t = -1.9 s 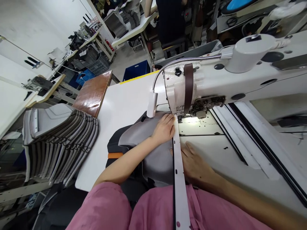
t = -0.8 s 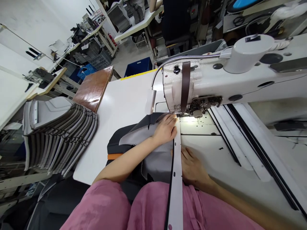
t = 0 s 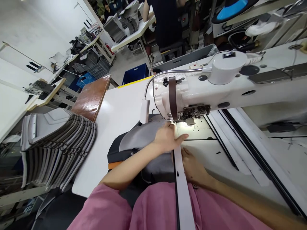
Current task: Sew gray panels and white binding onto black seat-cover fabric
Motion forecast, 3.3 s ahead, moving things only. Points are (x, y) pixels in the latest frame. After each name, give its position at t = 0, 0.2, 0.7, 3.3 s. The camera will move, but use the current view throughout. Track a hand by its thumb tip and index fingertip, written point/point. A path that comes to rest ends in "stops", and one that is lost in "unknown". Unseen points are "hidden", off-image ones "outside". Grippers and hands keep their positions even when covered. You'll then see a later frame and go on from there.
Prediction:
gray and black seat cover with orange stripe: (141, 152) (141, 146) (141, 141) (139, 133)
white binding strip with black edge: (181, 179) (176, 172) (176, 151) hidden
left hand: (182, 135)/(174, 132) (178, 139)/(175, 136) (173, 141)/(176, 141) (173, 134)/(174, 134)
right hand: (176, 162)/(172, 157) (178, 153)/(174, 152) (179, 160)/(172, 149) (170, 150)/(167, 149)

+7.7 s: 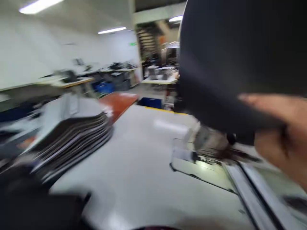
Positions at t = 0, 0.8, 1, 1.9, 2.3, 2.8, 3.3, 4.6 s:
black seat-cover fabric with orange stripe: (240, 67) (151, 173) (144, 181) (174, 218) (174, 217) (171, 217) (174, 211) (177, 210)
gray padded panel: (67, 115) (67, 115) (67, 115) (147, 169) (150, 166) (154, 165) (157, 158) (159, 154)

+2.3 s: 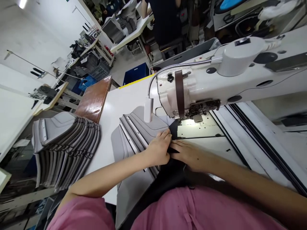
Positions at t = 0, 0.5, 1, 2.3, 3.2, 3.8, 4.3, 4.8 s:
black seat-cover fabric with orange stripe: (166, 181) (162, 182) (163, 177) (167, 176) (168, 169) (153, 174) (171, 169) (170, 169)
gray padded panel: (139, 147) (143, 145) (143, 138) (144, 133) (139, 130) (147, 138) (142, 130) (140, 128)
left hand: (164, 152)/(172, 137) (170, 143)/(179, 130) (171, 141)/(180, 137) (175, 138)/(181, 136) (168, 137)/(174, 128) (178, 129)/(178, 130) (170, 152)/(176, 134) (174, 149)/(179, 130)
right hand: (182, 162)/(168, 157) (184, 164)/(175, 160) (186, 162)/(177, 160) (186, 160)/(177, 157) (195, 167)/(175, 159) (176, 154)/(171, 146) (188, 149)/(177, 131) (185, 146)/(177, 124)

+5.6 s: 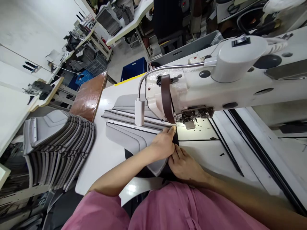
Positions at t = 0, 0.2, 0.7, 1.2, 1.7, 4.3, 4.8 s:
black seat-cover fabric with orange stripe: (151, 169) (149, 166) (144, 157) (149, 160) (144, 155) hidden (62, 137)
gray padded panel: (138, 129) (139, 127) (139, 127) (139, 124) (137, 123) hidden (65, 69)
white binding strip with black edge: hidden hidden hidden hidden hidden (235, 140) (243, 143)
left hand: (171, 143)/(175, 129) (171, 136)/(176, 128) (174, 145)/(176, 129) (173, 137)/(177, 129) (169, 151)/(176, 140) unknown
right hand: (173, 161)/(170, 153) (174, 156)/(171, 147) (171, 165)/(167, 160) (169, 164)/(167, 158) (171, 169)/(166, 161) (234, 135)/(240, 140) (244, 129)/(241, 136)

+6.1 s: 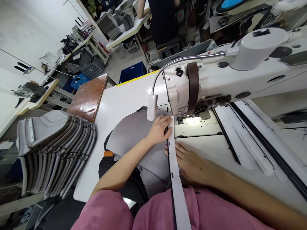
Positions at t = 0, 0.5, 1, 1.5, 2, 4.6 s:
black seat-cover fabric with orange stripe: (126, 179) (136, 189) (138, 189) (141, 185) (145, 174) (140, 144)
gray padded panel: (141, 146) (149, 151) (151, 152) (150, 143) (147, 133) (140, 111)
white binding strip with black edge: (176, 176) (190, 179) (192, 179) (191, 175) (188, 159) hidden
left hand: (172, 128)/(174, 120) (183, 131)/(183, 122) (184, 129)/(182, 126) (186, 140)/(185, 131) (183, 141)/(186, 138) (181, 129)/(180, 130)
right hand: (175, 165)/(164, 159) (185, 165)/(175, 156) (188, 165)/(176, 157) (188, 160)/(181, 157) (193, 161)/(183, 152) (174, 153)/(169, 151)

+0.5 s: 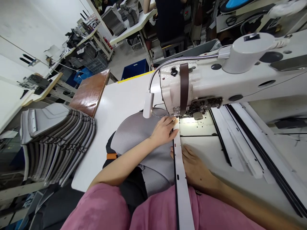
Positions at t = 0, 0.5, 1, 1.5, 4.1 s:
black seat-cover fabric with orange stripe: (129, 181) (131, 182) (134, 178) (138, 168) (136, 140)
gray padded panel: (144, 147) (147, 148) (146, 139) (143, 130) (138, 108)
white binding strip with black edge: (181, 176) (183, 176) (183, 173) (181, 157) hidden
left hand: (178, 130)/(180, 121) (180, 128)/(178, 126) (181, 139)/(180, 131) (177, 139)/(180, 137) (177, 128)/(176, 129)
right hand: (178, 163)/(169, 154) (180, 163)/(170, 154) (181, 158)/(175, 155) (185, 159)/(176, 150) (168, 151)/(164, 149)

